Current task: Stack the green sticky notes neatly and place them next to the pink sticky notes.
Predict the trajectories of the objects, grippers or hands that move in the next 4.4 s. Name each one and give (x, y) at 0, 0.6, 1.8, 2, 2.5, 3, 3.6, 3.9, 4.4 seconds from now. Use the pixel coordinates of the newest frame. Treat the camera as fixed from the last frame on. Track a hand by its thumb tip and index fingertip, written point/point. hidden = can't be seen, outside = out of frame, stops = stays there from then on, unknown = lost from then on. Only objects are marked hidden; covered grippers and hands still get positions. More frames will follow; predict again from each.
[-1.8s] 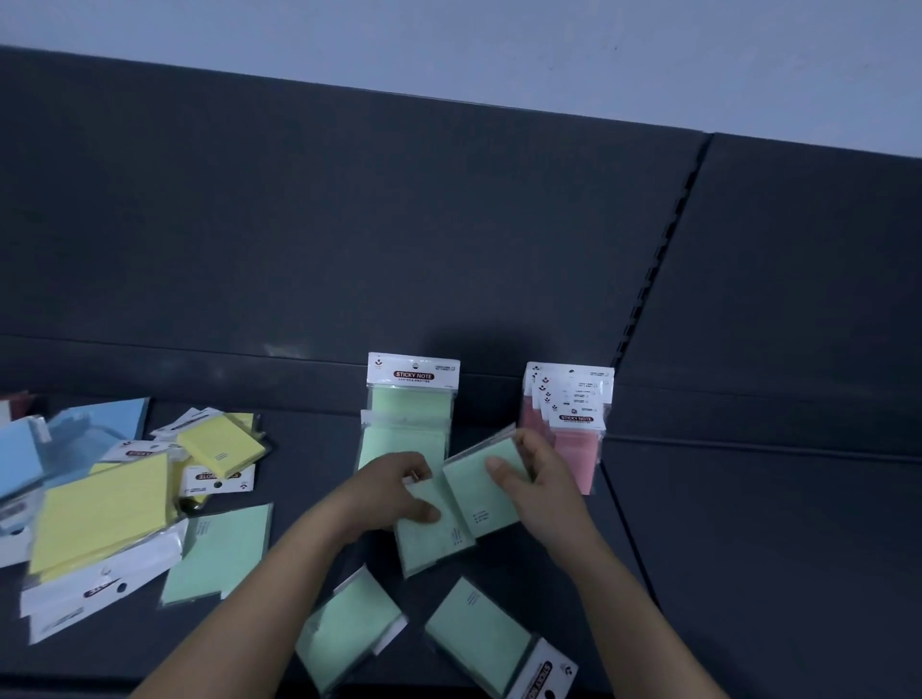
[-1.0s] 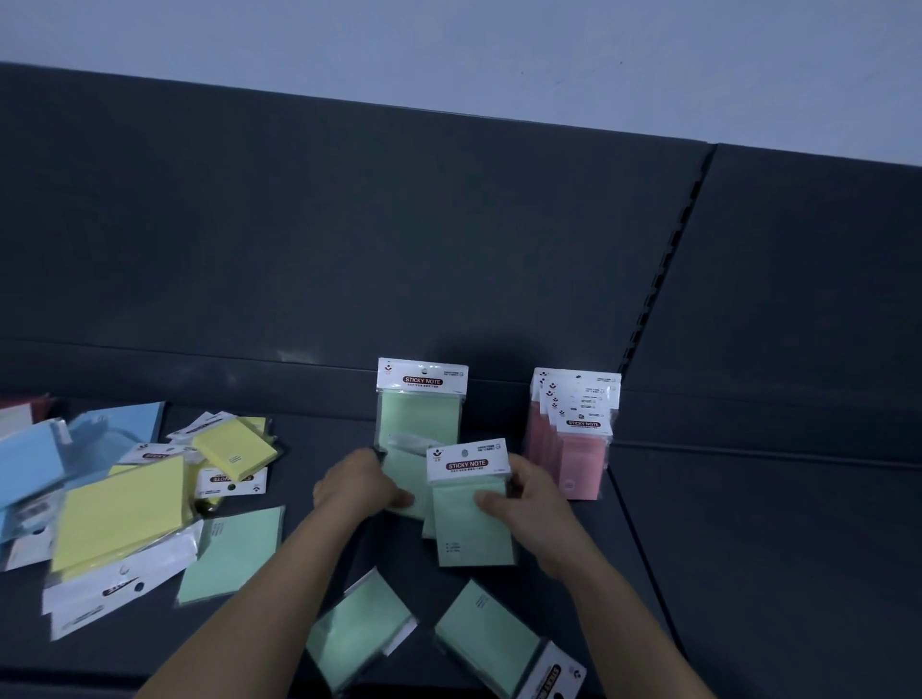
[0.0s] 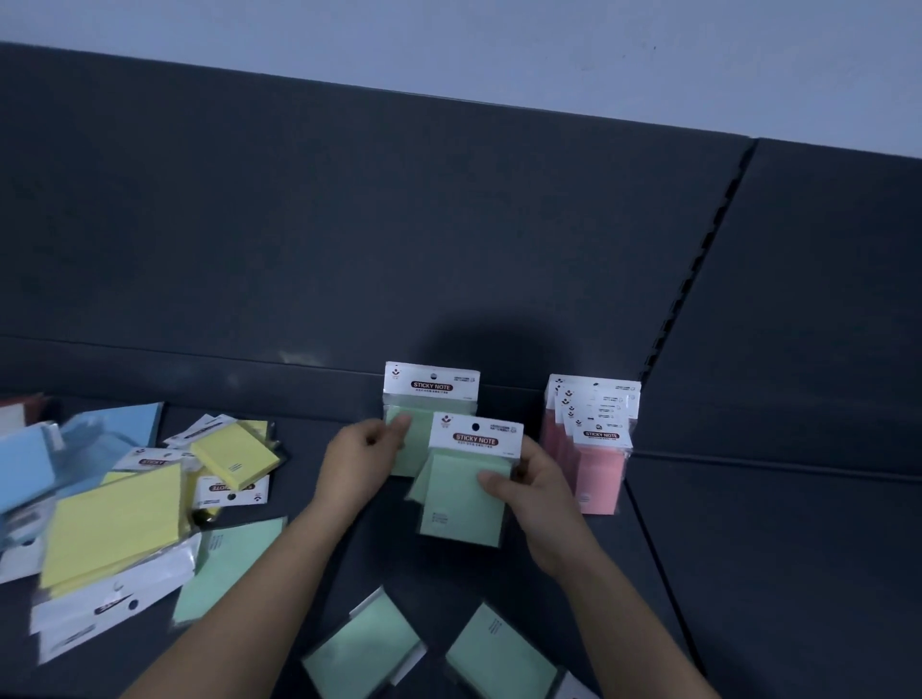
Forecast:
wide green sticky note pack: (422, 424) (435, 399) (435, 399) (435, 399) (435, 399) (435, 399) (435, 399) (435, 399) hidden
square green sticky note pack: (468, 483) (394, 508) (380, 503) (397, 494) (423, 496) (419, 457) (418, 441) stops
square green sticky note pack: (418, 487) (376, 442) (346, 481) hidden hidden hidden hidden hidden hidden
square green sticky note pack: (225, 564) (225, 564) (332, 485) hidden hidden hidden hidden hidden hidden
left hand: (407, 412)/(395, 451) (372, 466)/(372, 443) (342, 517)/(358, 461) (393, 509)/(388, 450) (420, 509)/(403, 471) (407, 482)/(399, 445) (413, 467)/(403, 421) (427, 474)/(402, 418) (414, 472)/(392, 403)
right hand: (477, 476)/(480, 439) (414, 490)/(414, 459) (392, 490)/(398, 448) (409, 494)/(425, 438) (427, 497)/(440, 475) (432, 477)/(443, 440) (439, 449)/(446, 437) (445, 459)/(478, 425) (448, 471)/(473, 408)

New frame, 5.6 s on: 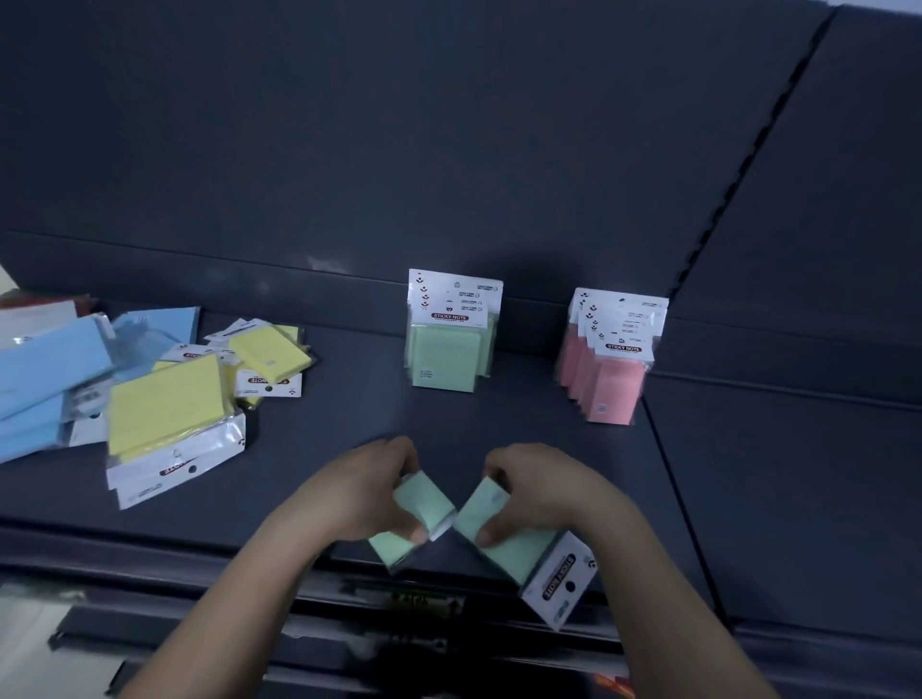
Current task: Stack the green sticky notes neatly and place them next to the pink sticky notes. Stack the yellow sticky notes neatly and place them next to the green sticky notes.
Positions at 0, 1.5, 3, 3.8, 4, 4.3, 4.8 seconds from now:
narrow green sticky note pack: (524, 549) (449, 367) stops
wide yellow sticky note pack: (169, 412) (169, 412) (169, 412) (169, 412) (162, 403) (173, 413) (209, 439)
narrow yellow sticky note pack: (267, 350) (267, 350) (267, 350) (267, 350) (246, 343) hidden hidden
left hand: (428, 535)/(416, 477) (434, 367)/(432, 331) (451, 405)/(433, 317) (197, 407)/(187, 365) (190, 413)/(156, 367) (191, 427)/(155, 385) (213, 462)/(208, 381)
right hand: (477, 538)/(490, 491) (455, 379)/(455, 357) (448, 391)/(481, 333) (325, 422)/(306, 374) (245, 378)/(243, 351) (195, 352)/(204, 341) (259, 367)/(277, 377)

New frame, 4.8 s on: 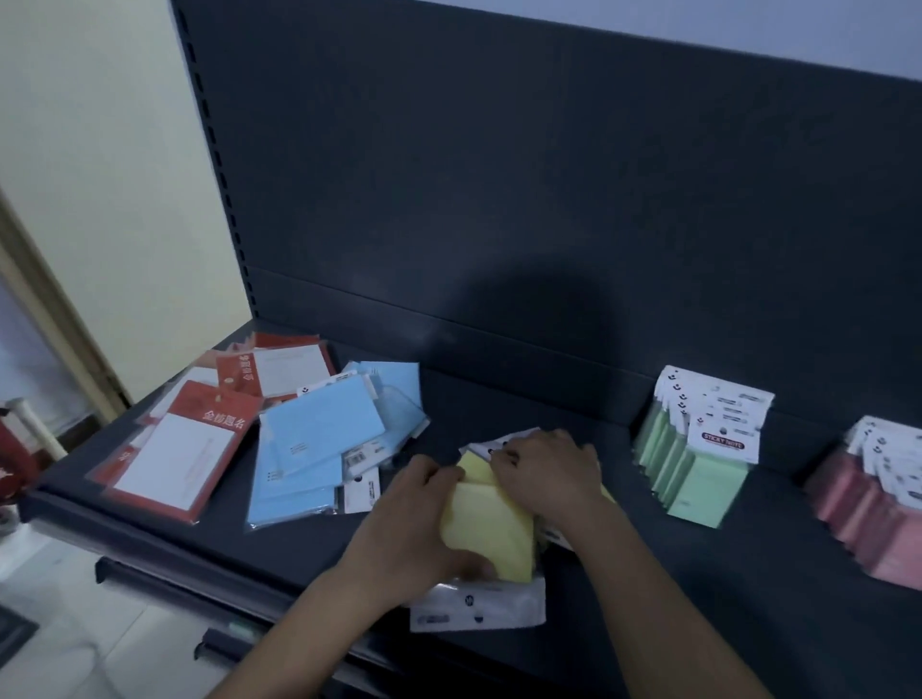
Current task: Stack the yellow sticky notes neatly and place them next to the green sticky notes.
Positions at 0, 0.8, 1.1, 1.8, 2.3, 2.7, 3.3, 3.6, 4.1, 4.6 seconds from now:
wide yellow sticky note pack: (486, 533) (523, 470) (536, 377) (591, 413) (614, 460) (669, 397) hidden hidden hidden hidden
wide yellow sticky note pack: (504, 554) (504, 554) (504, 554) (507, 535) (555, 422) (607, 423) (700, 450) (700, 452) (685, 451) (624, 440)
square yellow sticky note pack: hidden hidden hidden hidden (529, 514) (529, 514) (494, 526) (485, 515) (432, 476) (457, 503)
left hand: (501, 567)/(474, 463) (497, 442)/(473, 431) (494, 400)/(482, 385) (508, 507)/(506, 481) (524, 406)/(502, 406) (562, 408)/(551, 407) (548, 541)/(550, 471) (546, 490)/(536, 459) (559, 497)/(542, 479) (569, 369)/(573, 394)
right hand: (505, 447)/(503, 453) (542, 444)/(558, 417) (522, 427)/(525, 419) (602, 408)/(605, 426) (623, 411)/(596, 406) (611, 419)/(627, 395) (704, 431)/(720, 411) (705, 437)/(720, 418) (692, 428)/(707, 410) (642, 430)/(652, 407)

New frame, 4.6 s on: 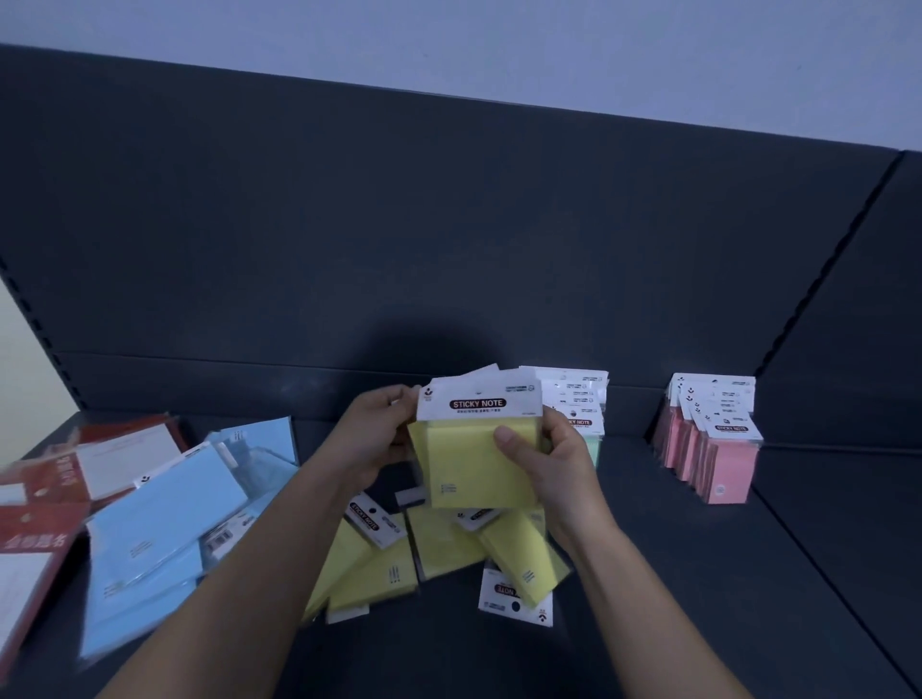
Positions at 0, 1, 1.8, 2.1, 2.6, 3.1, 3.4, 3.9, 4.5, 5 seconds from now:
wide yellow sticky note pack: (480, 445) (453, 441) (430, 424) (432, 415) (432, 408) (433, 399) stops
wide yellow sticky note pack: (445, 536) (420, 380) hidden hidden hidden hidden hidden hidden hidden hidden
square yellow sticky note pack: (346, 551) (346, 551) (346, 551) (346, 551) (346, 551) (329, 557) (341, 551) (325, 496) (364, 506) (403, 473)
square yellow sticky note pack: (379, 575) (379, 575) (379, 575) (379, 575) (379, 575) (379, 575) (379, 575) (359, 572) (421, 480) (442, 474)
narrow yellow sticky note pack: (519, 551) (519, 551) (519, 551) (519, 551) (519, 551) (519, 551) (507, 558) (481, 554) stops
left hand: (427, 391)/(435, 413) (385, 377)/(418, 403) (412, 437)/(403, 396) (407, 430)/(407, 408) (411, 433)/(395, 417) (354, 538)/(361, 464) (356, 554)/(350, 475) (322, 468)/(301, 449) (361, 488)/(370, 474) (403, 461)/(403, 438)
right hand: (496, 431)/(502, 408) (469, 423)/(479, 405) (458, 449)/(467, 399) (460, 433)/(465, 422) (461, 420)/(473, 400) (461, 487)/(482, 456) (463, 545)/(480, 496) (361, 591)/(371, 518) (409, 503)/(425, 408) (435, 442)/(441, 445)

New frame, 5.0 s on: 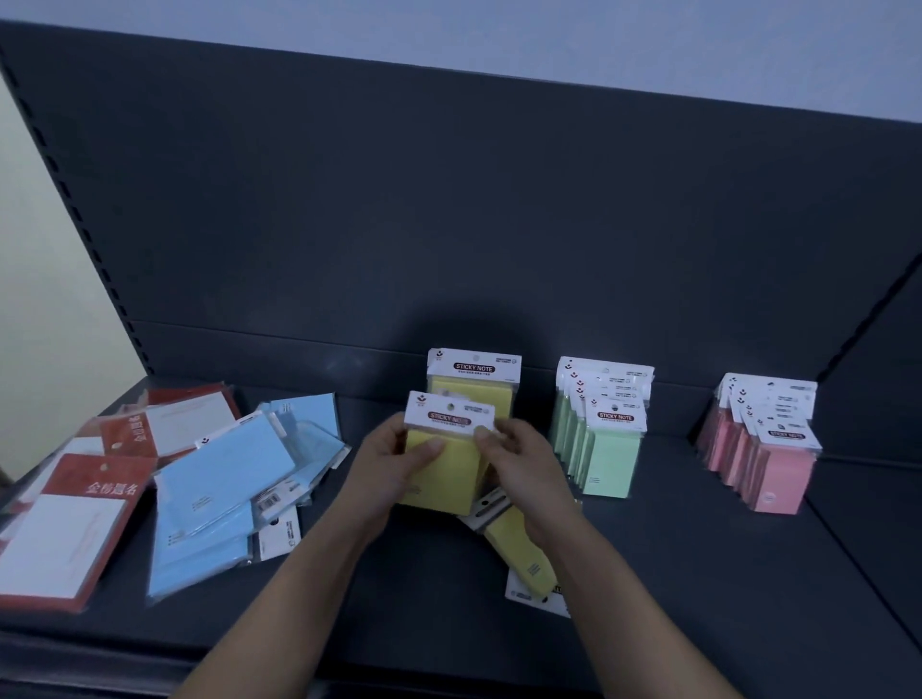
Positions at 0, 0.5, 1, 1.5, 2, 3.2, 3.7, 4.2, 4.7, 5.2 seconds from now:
square yellow sticky note pack: (442, 454) (451, 416) (462, 417) (462, 411) (463, 410) (476, 414) (476, 414) (476, 414) hidden hidden
square yellow sticky note pack: (480, 458) (490, 400) hidden hidden hidden hidden hidden hidden hidden hidden
narrow yellow sticky note pack: (514, 543) (514, 543) (514, 543) (514, 543) (514, 543) (586, 468) (562, 479) (498, 483) (459, 432) (458, 428)
narrow yellow sticky note pack: (542, 579) (542, 579) (542, 579) (542, 579) (542, 579) (553, 558) (507, 552) (469, 487) hidden hidden
left hand: (442, 442)/(443, 420) (443, 435)/(422, 380) (444, 441)/(437, 383) (451, 449)/(429, 388) (450, 443)/(428, 381) (523, 535)/(570, 515) (505, 569)/(496, 503) (482, 483)/(486, 459) (447, 449)/(444, 380) (470, 465)/(438, 384)
right hand: (474, 426)/(479, 429) (485, 439)/(508, 373) (478, 430)/(499, 407) (478, 437)/(501, 401) (482, 436)/(494, 405) (576, 462)/(594, 457) (547, 474)/(557, 459) (488, 485)/(496, 454) (468, 448)/(480, 396) (459, 464)/(517, 394)

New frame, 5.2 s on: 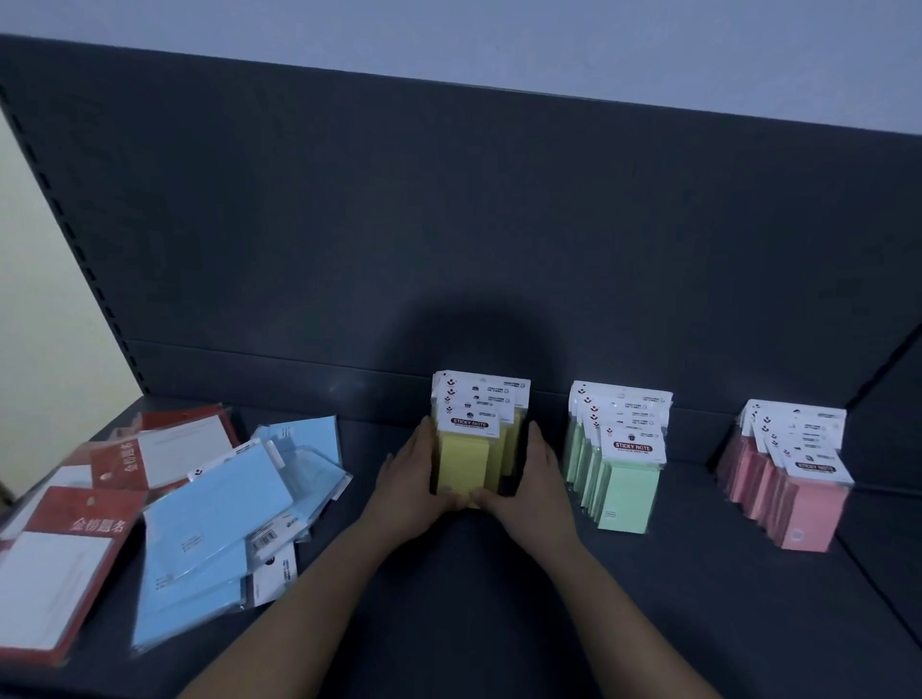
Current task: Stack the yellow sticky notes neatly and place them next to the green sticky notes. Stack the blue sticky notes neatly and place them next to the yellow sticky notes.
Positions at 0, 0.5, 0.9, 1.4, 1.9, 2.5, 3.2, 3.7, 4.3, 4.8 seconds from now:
wide blue sticky note pack: (217, 510) (217, 510) (217, 510) (241, 493) (252, 510) (306, 575) (337, 611) (325, 524) (384, 447) (371, 463)
wide blue sticky note pack: (194, 579) (194, 579) (194, 579) (211, 587) hidden hidden (240, 640) (196, 616) (220, 578) (254, 503)
small blue sticky note pack: (308, 460) (308, 460) (308, 460) (307, 462) (319, 492) (389, 587) (396, 641) stops
left hand: (478, 497)/(445, 408) (487, 494)/(442, 401) (421, 466)/(405, 407) (216, 511)/(201, 469) (222, 534)/(202, 502) (243, 608)/(265, 509) (303, 550)/(276, 561) (315, 505)/(290, 504) (269, 530)/(272, 481) (266, 444)/(259, 432)
right hand: (466, 495)/(527, 419) (466, 495)/(501, 414) (498, 470)/(509, 396) (333, 495)/(317, 450) (247, 447)/(264, 412) (330, 505)/(348, 479) (317, 537)/(347, 478) (338, 488)/(363, 481) (390, 428)/(389, 429) (376, 448)/(382, 443)

